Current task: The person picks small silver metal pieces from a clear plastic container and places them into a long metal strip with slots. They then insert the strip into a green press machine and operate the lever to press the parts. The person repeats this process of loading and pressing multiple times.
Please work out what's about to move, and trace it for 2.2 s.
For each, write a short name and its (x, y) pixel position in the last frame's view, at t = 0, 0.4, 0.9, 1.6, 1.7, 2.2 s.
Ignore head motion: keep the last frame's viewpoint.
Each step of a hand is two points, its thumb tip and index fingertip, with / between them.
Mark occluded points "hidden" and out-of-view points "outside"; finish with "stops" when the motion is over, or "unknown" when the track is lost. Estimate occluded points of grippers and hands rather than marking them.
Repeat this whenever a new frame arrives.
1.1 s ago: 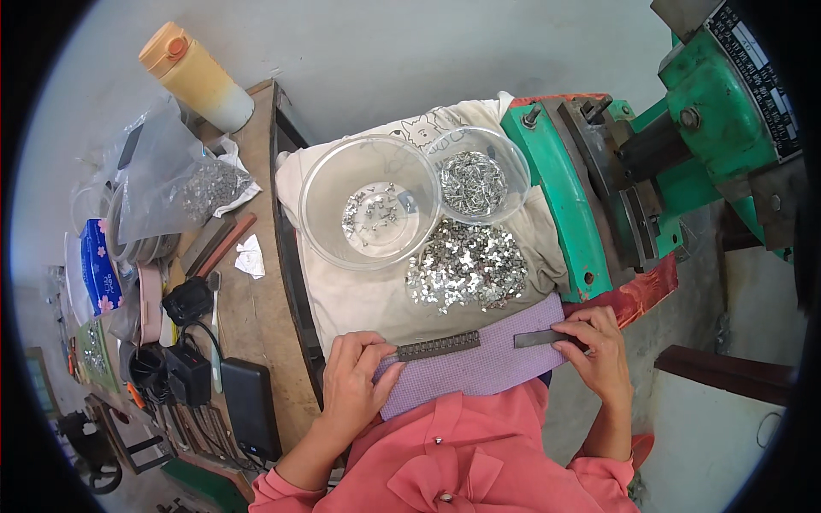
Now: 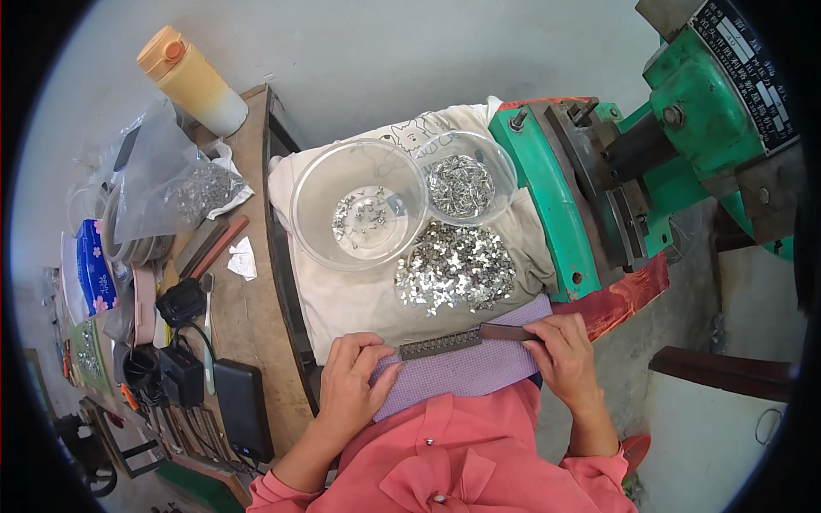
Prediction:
flat dark metal cover bar: (512, 333) (488, 338) (432, 348) (437, 350) (439, 349) (443, 361)
left hand: (395, 368)/(387, 351) (393, 366)/(384, 354) (393, 356)/(383, 355) (400, 363)/(390, 352) (402, 365)/(392, 348) (404, 375)/(404, 357)
right hand: (528, 345)/(532, 327) (507, 348)/(508, 329) (459, 358)/(450, 339) (472, 351)/(477, 324) (473, 352)/(479, 326) (475, 365)/(479, 347)

